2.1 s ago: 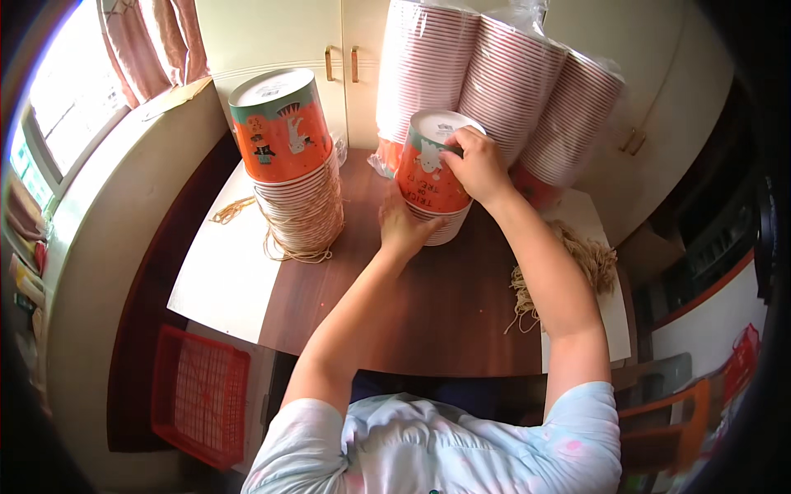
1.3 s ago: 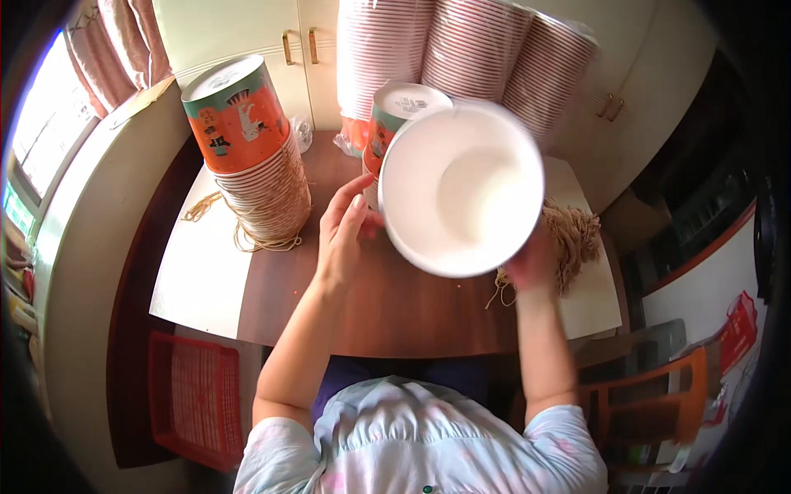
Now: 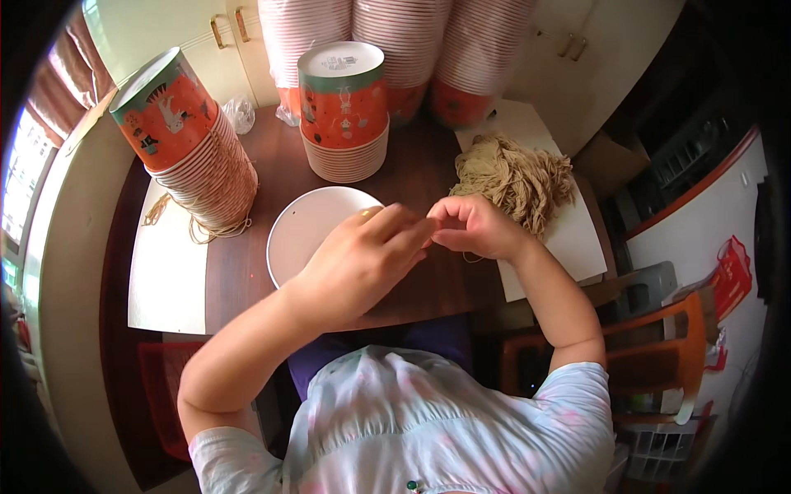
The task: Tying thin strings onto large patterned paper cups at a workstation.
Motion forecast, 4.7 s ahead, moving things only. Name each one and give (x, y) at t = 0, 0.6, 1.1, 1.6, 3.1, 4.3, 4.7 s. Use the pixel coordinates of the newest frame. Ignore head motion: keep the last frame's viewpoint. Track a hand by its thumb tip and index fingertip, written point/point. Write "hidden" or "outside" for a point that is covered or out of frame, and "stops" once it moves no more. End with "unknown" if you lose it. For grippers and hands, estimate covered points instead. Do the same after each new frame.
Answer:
large orange patterned paper cup: (319, 240) (319, 240) (319, 240) (319, 240) (319, 240) (352, 269) (355, 271)
thin tan string: hidden (416, 110) (436, 202) (364, 211) hidden (397, 208) (401, 211)
left hand: (419, 258)/(435, 228) (355, 63)/(352, 50) (400, 146)/(405, 129) (354, 216)/(354, 212) (303, 249)/(304, 229) (311, 261)/(317, 250) (315, 264)/(319, 252)
right hand: (432, 237)/(429, 236) (461, 217)/(458, 217) (451, 159)/(415, 87) (372, 214)/(370, 202) (332, 223)/(335, 227) (330, 246)/(336, 252) (332, 250)/(338, 260)

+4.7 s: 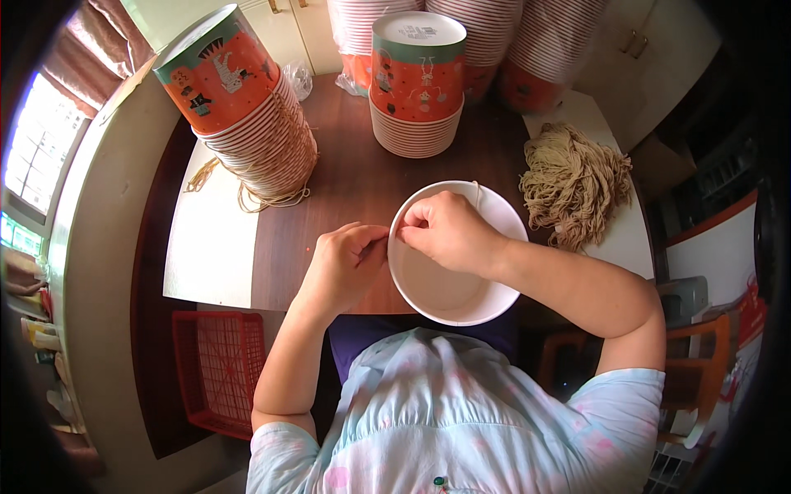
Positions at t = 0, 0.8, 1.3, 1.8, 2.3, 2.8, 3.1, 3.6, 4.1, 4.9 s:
large orange patterned paper cup: (457, 262) (452, 230) (440, 206) (461, 236) (454, 211) (444, 224) (431, 202) (362, 202) (349, 206) (353, 207)
thin tan string: (477, 195) (465, 210) (410, 257) (427, 273) (420, 200) (411, 218) (392, 206) (327, 226) (316, 236) (322, 233)
left hand: (383, 244)/(388, 232) (353, 277)/(356, 277) (393, 239)/(396, 240) (401, 260)/(411, 259) (403, 263)/(409, 262) (388, 290)/(395, 287) (386, 274)/(381, 266) (369, 275)/(366, 271) (369, 282)/(363, 272) (366, 286)/(368, 279)
right hand: (401, 231)/(406, 241) (435, 314)/(426, 255) (461, 267)/(458, 261) (396, 223)/(392, 197) (425, 280)/(431, 274) (423, 310)/(421, 296) (421, 277)/(416, 261) (386, 273)/(377, 265) (386, 272)/(374, 274) (389, 265)/(373, 261)

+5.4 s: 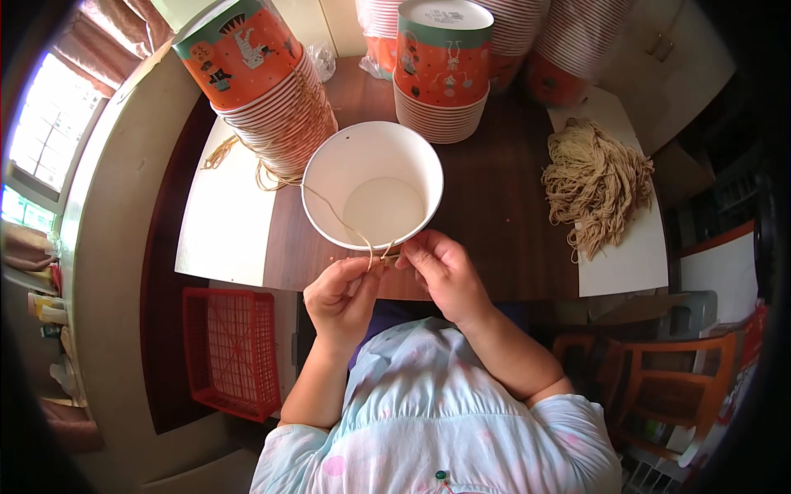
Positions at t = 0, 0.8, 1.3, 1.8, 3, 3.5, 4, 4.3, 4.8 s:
large orange patterned paper cup: (372, 186) (366, 184) (366, 184) (364, 190) (434, 225) stops
thin tan string: (336, 215) (334, 213) (333, 212) (327, 224) (381, 219) (456, 253) (439, 227) (433, 191) (438, 247)
left hand: (370, 270)/(373, 262) (377, 263)/(378, 257) (380, 266)/(386, 259) (377, 275)/(377, 268) (255, 127)/(275, 115) (431, 181)/(428, 172) (404, 192)/(403, 179) (405, 193)/(408, 191) (409, 187)/(405, 181)
right hand: (406, 241)/(397, 244) (407, 259)/(408, 253) (410, 253)/(411, 239) (378, 280)/(382, 263) (512, 257)/(498, 224) (411, 139)/(410, 159) (426, 188)/(418, 194) (420, 197)/(422, 196) (422, 182)/(419, 170)

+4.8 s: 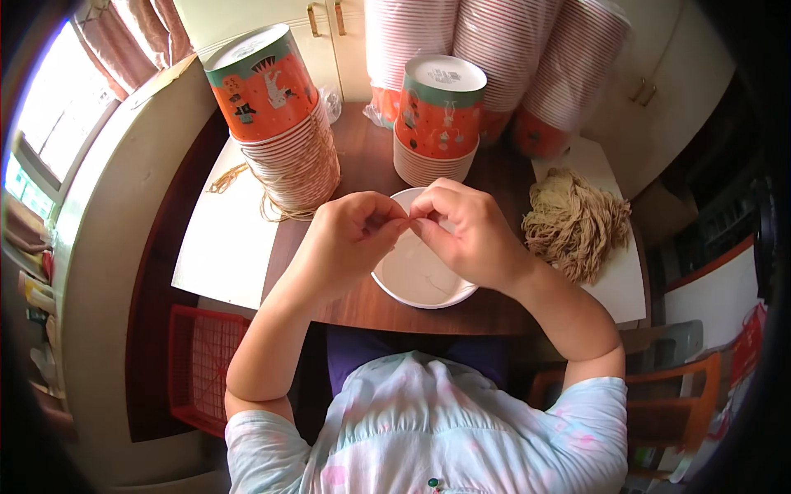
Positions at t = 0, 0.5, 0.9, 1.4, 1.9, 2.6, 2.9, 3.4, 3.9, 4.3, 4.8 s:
large orange patterned paper cup: (423, 259) (423, 259) (455, 268) (455, 268) (458, 267) (459, 264) (454, 259) (443, 255) (451, 222) (462, 236) (462, 229)
thin tan string: (426, 279) (440, 299) (446, 295) (445, 294) (456, 299) (403, 261) (383, 261) (414, 291) (495, 224) (496, 200) (419, 258)
left hand: (404, 228)/(401, 223) (385, 252)/(380, 230) (386, 256)/(391, 248) (387, 258)/(392, 247) (388, 256)/(394, 248) (369, 265)/(377, 267) (369, 265)/(375, 265) (358, 271)/(364, 271) (399, 258)/(398, 255) (413, 279)/(418, 272) (409, 277)/(412, 276)
right hand: (416, 224)/(414, 214) (410, 234)/(413, 238) (415, 251)/(416, 254) (411, 250)/(411, 253) (407, 251)/(407, 254) (415, 268)/(409, 258) (407, 279)/(406, 272) (414, 323)/(410, 274) (436, 286)/(428, 279) (416, 265)/(408, 261) (430, 290)/(432, 279)

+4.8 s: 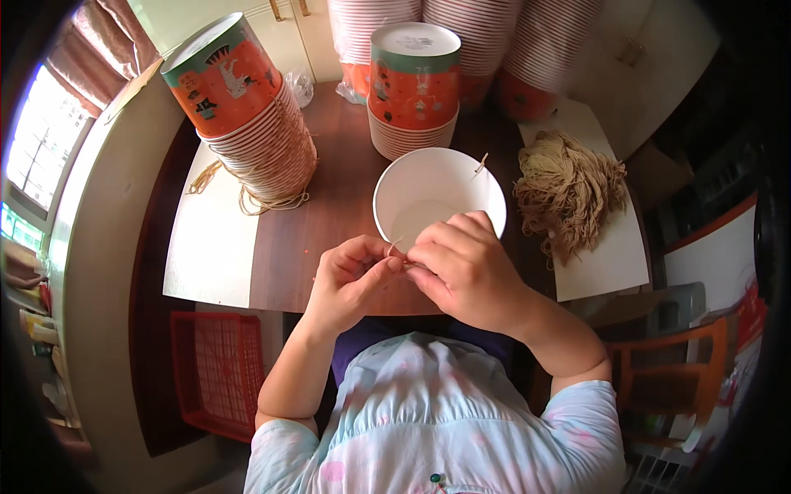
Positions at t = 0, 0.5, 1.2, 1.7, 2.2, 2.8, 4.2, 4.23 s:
large orange patterned paper cup: (439, 205) (435, 219) (386, 196) (381, 195) (381, 198) (362, 204) (356, 204) (354, 204)
thin tan string: (402, 238) (453, 213) (388, 206) (385, 204) (383, 207) (351, 228) (357, 204) (356, 202)
left hand: (393, 260)/(397, 258) (381, 281)/(383, 278) (370, 275)/(365, 270) (372, 280)/(368, 271) (369, 282)/(373, 272) (360, 278)/(361, 269) (372, 273)/(370, 271) (371, 274)/(368, 272)
right hand: (417, 272)/(418, 261) (416, 303)/(412, 291) (393, 277)/(376, 268) (392, 263)/(374, 262) (388, 266)/(372, 262) (396, 261)/(390, 259) (378, 273)/(380, 264) (378, 272)/(381, 264)

